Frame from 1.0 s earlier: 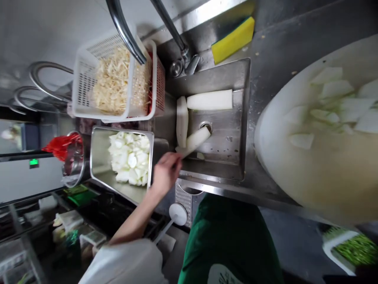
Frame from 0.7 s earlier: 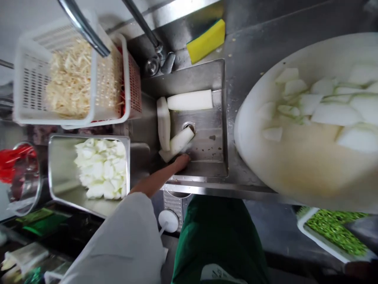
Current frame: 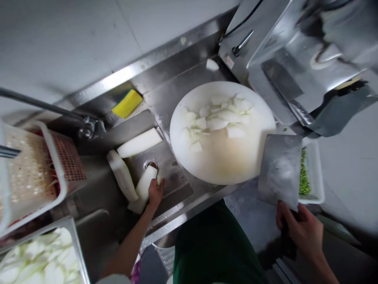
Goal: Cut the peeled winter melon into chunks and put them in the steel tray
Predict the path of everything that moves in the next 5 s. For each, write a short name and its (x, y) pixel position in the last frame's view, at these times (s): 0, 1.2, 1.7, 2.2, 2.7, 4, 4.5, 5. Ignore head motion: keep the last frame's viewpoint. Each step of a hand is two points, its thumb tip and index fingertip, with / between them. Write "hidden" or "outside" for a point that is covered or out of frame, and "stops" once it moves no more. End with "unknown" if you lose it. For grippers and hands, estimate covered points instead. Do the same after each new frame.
steel cleaver with black handle: (281, 172) (249, 147) (246, 129) (156, 217) outside hidden (271, 143) (256, 116)
large bunch of melon chunks: (224, 117) (224, 124) (226, 133) (142, 183) outside hidden hidden hidden
small bunch of melon chunks: hidden hidden (211, 102) (211, 102) (211, 102) (211, 102) (211, 102) (233, 105)
single white melon chunk: (212, 65) (212, 65) (212, 65) (212, 65) (212, 65) hidden (197, 65) hidden
left hand: (163, 181)/(162, 184) (247, 136)/(234, 119) (253, 146)/(241, 129) (152, 226)/(109, 220) outside (214, 69)/(216, 63) (201, 69)/(199, 71) (236, 109)/(232, 100)
right hand: (279, 202)/(283, 217) (243, 153)/(246, 155) (247, 167)/(250, 170) (160, 266)/(169, 252) outside unknown

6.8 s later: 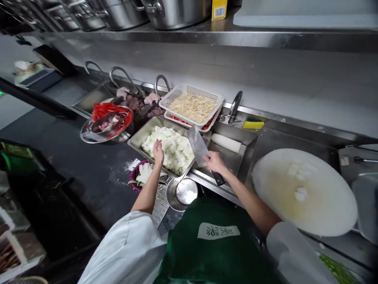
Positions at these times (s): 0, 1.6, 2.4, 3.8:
steel cleaver with black handle: (198, 147) (309, 194) (278, 176) (310, 187)
small bunch of melon chunks: (301, 174) (303, 182) (280, 161) hidden
left hand: (162, 141)/(164, 139) (307, 197)/(309, 180) (292, 177)/(291, 159) (222, 162)/(218, 157)
right hand: (202, 156)/(206, 159) (307, 204)/(304, 205) (275, 182)/(272, 182) (309, 204)/(313, 211)

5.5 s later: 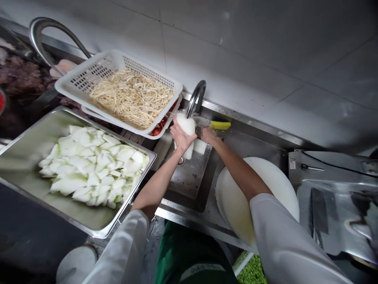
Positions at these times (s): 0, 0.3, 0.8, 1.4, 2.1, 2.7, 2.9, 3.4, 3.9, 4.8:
steel cleaver with black handle: (202, 124) (202, 123) (194, 129) (193, 128) (262, 207) (274, 211) (277, 211) (285, 216) (296, 218) (277, 200)
long peeled winter melon piece: (187, 133) (185, 133) (178, 128) (171, 128) (182, 162) (220, 196) (210, 196) (228, 201) (254, 200) (254, 202)
left hand: (194, 135)/(173, 118) (193, 133)/(171, 119) (187, 127)/(160, 116) (177, 120)/(145, 122) (188, 160)/(180, 140) (212, 192)/(209, 179) (194, 194)/(194, 189) (215, 200)/(209, 195) (251, 186)/(244, 179) (255, 177)/(255, 174)

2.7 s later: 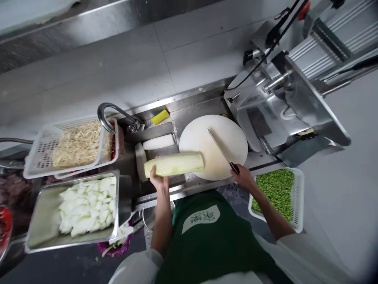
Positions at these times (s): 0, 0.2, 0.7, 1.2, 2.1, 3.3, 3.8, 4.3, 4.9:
steel cleaver with black handle: (220, 147) (222, 145) (227, 145) (236, 140) (204, 140) (213, 145) (212, 143) (211, 143) (200, 145)
long peeled winter melon piece: (174, 164) (177, 169) (194, 163) (208, 150) (209, 151) (209, 151) (209, 151) (209, 151) (202, 154)
left hand: (154, 166)/(154, 160) (154, 175)/(157, 172) (175, 169)/(173, 169) (190, 143)/(187, 142) (179, 137)/(182, 135) (202, 146)/(201, 147) (201, 145)/(198, 146) (203, 146)/(204, 140) (215, 156)/(214, 154)
right hand: (232, 170)/(232, 168) (231, 168)/(234, 169) (238, 165)/(242, 164) (254, 156)/(256, 158) (229, 145)/(231, 142) (229, 151)/(231, 149) (226, 150)/(229, 148) (226, 150)/(228, 149) (221, 150)/(216, 148)

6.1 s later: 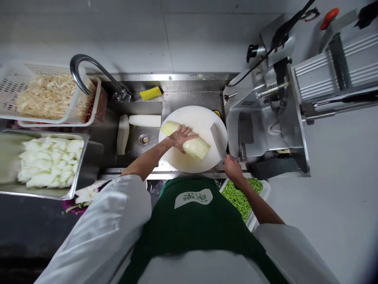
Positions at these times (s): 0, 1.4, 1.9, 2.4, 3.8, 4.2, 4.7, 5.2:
steel cleaver with black handle: (218, 142) (196, 135) (194, 135) (195, 137) (190, 138) (191, 139) (194, 143) (191, 137)
long peeled winter melon piece: (185, 140) (177, 157) stops
left hand: (186, 152)/(196, 136) (199, 148)/(199, 148) (198, 148)/(199, 148) (198, 148)/(198, 149) (195, 149)/(196, 150) (194, 149)/(196, 151) (192, 151)/(193, 150) (189, 165)/(192, 150)
right hand: (225, 159)/(227, 159) (209, 152)/(208, 151) (206, 152)/(206, 152) (206, 155)/(207, 155) (203, 154)/(204, 152) (204, 156)/(205, 155) (206, 163)/(209, 161) (205, 156)/(209, 156)

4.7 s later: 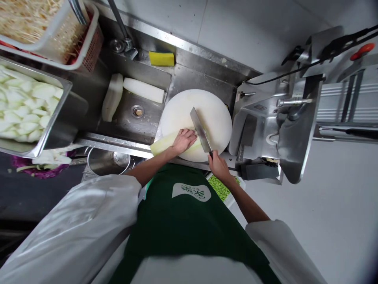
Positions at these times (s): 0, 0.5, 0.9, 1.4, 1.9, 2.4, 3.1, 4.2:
steel cleaver with black handle: (200, 131) (198, 125) (207, 125) (206, 127) (206, 128) (202, 123) (199, 123) (199, 129)
long peeled winter melon piece: (176, 144) (176, 143) (184, 137) (183, 137) stops
left hand: (196, 140)/(196, 139) (187, 152)/(195, 138) (203, 134)/(203, 132) (203, 133)/(204, 131) (203, 132)/(201, 133) (202, 133)/(202, 133) (201, 133)/(201, 134) (189, 138)/(189, 138)
right hand: (208, 154)/(210, 154) (207, 148)/(210, 148) (216, 148)/(218, 148) (215, 151)/(218, 152) (216, 152)/(219, 153) (209, 146)/(211, 147) (207, 146)/(210, 147) (209, 153)/(212, 155)

